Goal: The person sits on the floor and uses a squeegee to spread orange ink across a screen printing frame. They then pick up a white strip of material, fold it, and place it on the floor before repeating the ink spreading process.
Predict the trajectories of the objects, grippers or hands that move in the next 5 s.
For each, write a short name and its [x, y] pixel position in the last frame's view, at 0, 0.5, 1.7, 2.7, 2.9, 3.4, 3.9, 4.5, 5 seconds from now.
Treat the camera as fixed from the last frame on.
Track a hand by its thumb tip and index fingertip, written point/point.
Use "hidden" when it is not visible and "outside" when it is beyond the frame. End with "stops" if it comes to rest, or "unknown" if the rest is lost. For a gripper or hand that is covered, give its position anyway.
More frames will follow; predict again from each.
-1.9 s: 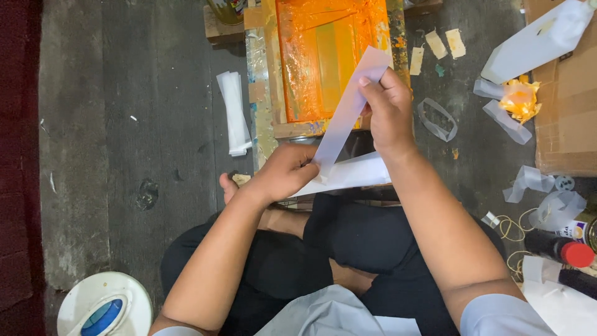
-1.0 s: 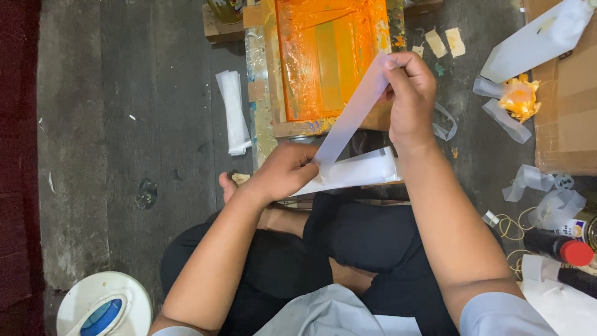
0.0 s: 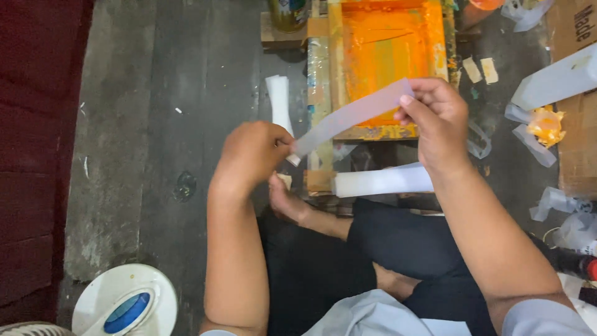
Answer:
translucent white strip: [351, 115] [278, 87] [277, 102] [272, 73] [271, 72] hidden hidden hidden hidden
left hand: [287, 152]/[290, 150] [259, 138]/[260, 134] [284, 135]/[278, 131] [291, 119]/[286, 119] [291, 117]/[285, 117] [292, 113]/[269, 108] [334, 196]/[330, 176] [345, 201]/[344, 184] [355, 196]/[355, 177]
right hand: [404, 98]/[411, 83] [295, 47]/[300, 40] [267, 89]/[279, 67] [270, 82]/[277, 61] [268, 82]/[275, 60] [271, 91]/[274, 51] [407, 163]/[406, 153] [388, 195]/[380, 178] [400, 190]/[386, 174]

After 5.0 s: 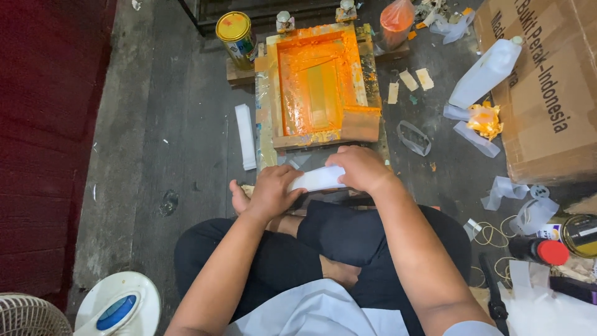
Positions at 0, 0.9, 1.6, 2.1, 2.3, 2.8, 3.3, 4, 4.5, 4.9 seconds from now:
translucent white strip: hidden [324, 173] [321, 161] [311, 114] [319, 115] [327, 131] [342, 151] [341, 147] [350, 143] [349, 145]
left hand: [304, 190]/[303, 174] [306, 182]/[298, 180] [296, 169]/[290, 168] [304, 154]/[308, 138] [319, 162]/[316, 143] [328, 181]/[325, 172] [324, 192]/[330, 184] [323, 190]/[332, 183] [323, 168]/[330, 183] [325, 177]/[326, 179]
right hand: [341, 180]/[328, 168] [344, 177]/[340, 167] [343, 158]/[343, 159] [312, 149]/[315, 144] [317, 150]/[322, 146] [328, 141]/[332, 137] [362, 120]/[365, 119] [371, 112]/[370, 112] [380, 108]/[378, 106] [394, 105]/[375, 98]

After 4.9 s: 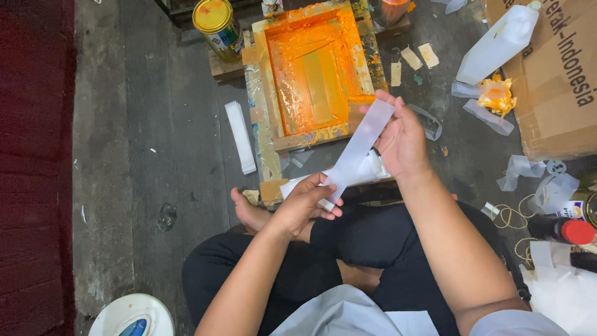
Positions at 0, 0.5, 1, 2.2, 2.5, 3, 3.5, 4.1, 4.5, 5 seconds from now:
translucent white strip: [357, 149] [354, 150] [349, 150] [343, 145] [343, 145] [343, 146] [342, 146] [347, 149] [349, 148] [352, 148]
left hand: [335, 187]/[336, 188] [334, 184]/[341, 182] [322, 171]/[336, 177] [323, 170]/[334, 173] [325, 170]/[334, 174] [325, 171]/[335, 175] [324, 171]/[334, 174] [328, 173]/[337, 176] [330, 175]/[339, 177] [332, 178]/[339, 179]
right hand: [403, 99]/[379, 93] [383, 109]/[371, 99] [360, 121]/[353, 113] [325, 158]/[323, 145] [325, 161]/[322, 146] [324, 161]/[321, 147] [326, 157]/[321, 144] [337, 138]/[336, 130] [344, 132]/[343, 124] [352, 125]/[350, 118]

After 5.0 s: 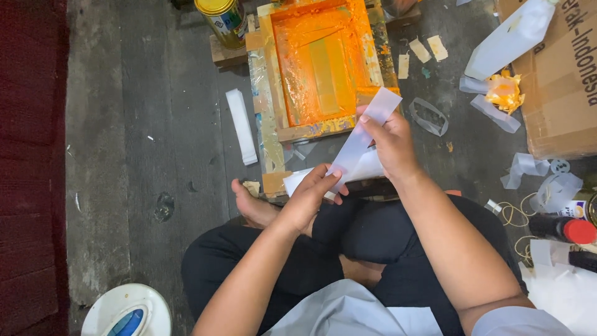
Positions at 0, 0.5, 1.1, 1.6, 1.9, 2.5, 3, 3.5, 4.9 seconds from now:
right hand: [360, 118]/[358, 110] [363, 117]/[361, 110] [362, 115]/[359, 111] [361, 117]/[358, 111] [361, 117]/[357, 112] [370, 112]/[364, 108] [383, 104]/[376, 102] [389, 99]/[379, 99] [388, 103]/[387, 92]

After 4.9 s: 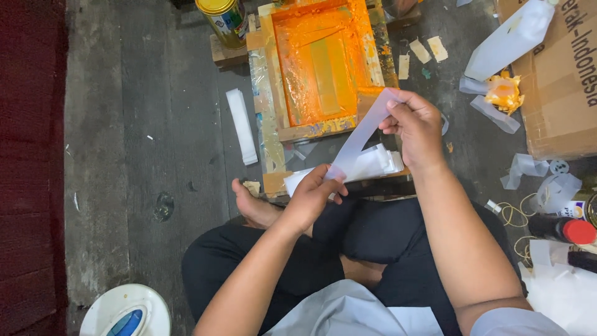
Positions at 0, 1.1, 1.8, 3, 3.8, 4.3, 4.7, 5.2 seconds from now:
translucent white strip: [358, 140] [344, 136] [340, 146] [317, 138] [322, 95] [327, 91] stops
wooden screen printing frame with orange ink: [320, 66] [320, 66] [320, 66] [317, 25] [320, 16] stops
wooden squeegee: [368, 101] [368, 101] [368, 108] [379, 19] outside outside outside outside
left hand: [339, 178]/[345, 177] [325, 171]/[335, 170] [323, 173]/[334, 175] [316, 148]/[324, 145] [330, 127]/[326, 115] [338, 146]/[329, 124] [338, 147]/[329, 124] [334, 142]/[331, 124]
right hand: [389, 103]/[389, 92] [387, 120]/[386, 79] [365, 132]/[360, 97] [368, 61]/[367, 23] [369, 30]/[377, 5] [369, 37]/[378, 7] stops

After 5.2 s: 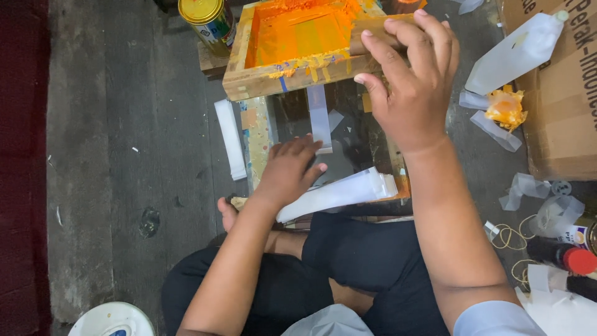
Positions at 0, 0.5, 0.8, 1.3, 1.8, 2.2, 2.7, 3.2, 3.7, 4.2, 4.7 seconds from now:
translucent white strip: [319, 116] [321, 144] [321, 144] hidden hidden hidden hidden hidden hidden hidden hidden
wooden screen printing frame with orange ink: [306, 39] [310, 58] [310, 69] [313, 78] [316, 80] stops
wooden squeegee: [375, 35] [371, 88] [365, 113] [365, 115] [368, 86] [317, 81] [321, 130] [318, 88] [314, 119] [315, 100] [314, 85]
left hand: [323, 166]/[321, 145] [271, 137]/[242, 113] [283, 154]/[253, 125] [287, 166]/[264, 139] [297, 166]/[264, 138] [299, 165]/[263, 137] [299, 166]/[265, 139] stops
right hand: [359, 65]/[366, 38] [358, 120]/[359, 70] [357, 137]/[347, 101] [368, 128]/[352, 110] [377, 95]/[361, 86] [333, 87]/[314, 77] [325, 135]/[314, 125] [328, 93]/[312, 86] [322, 123]/[311, 119] [327, 108]/[313, 101] [332, 95]/[309, 81]

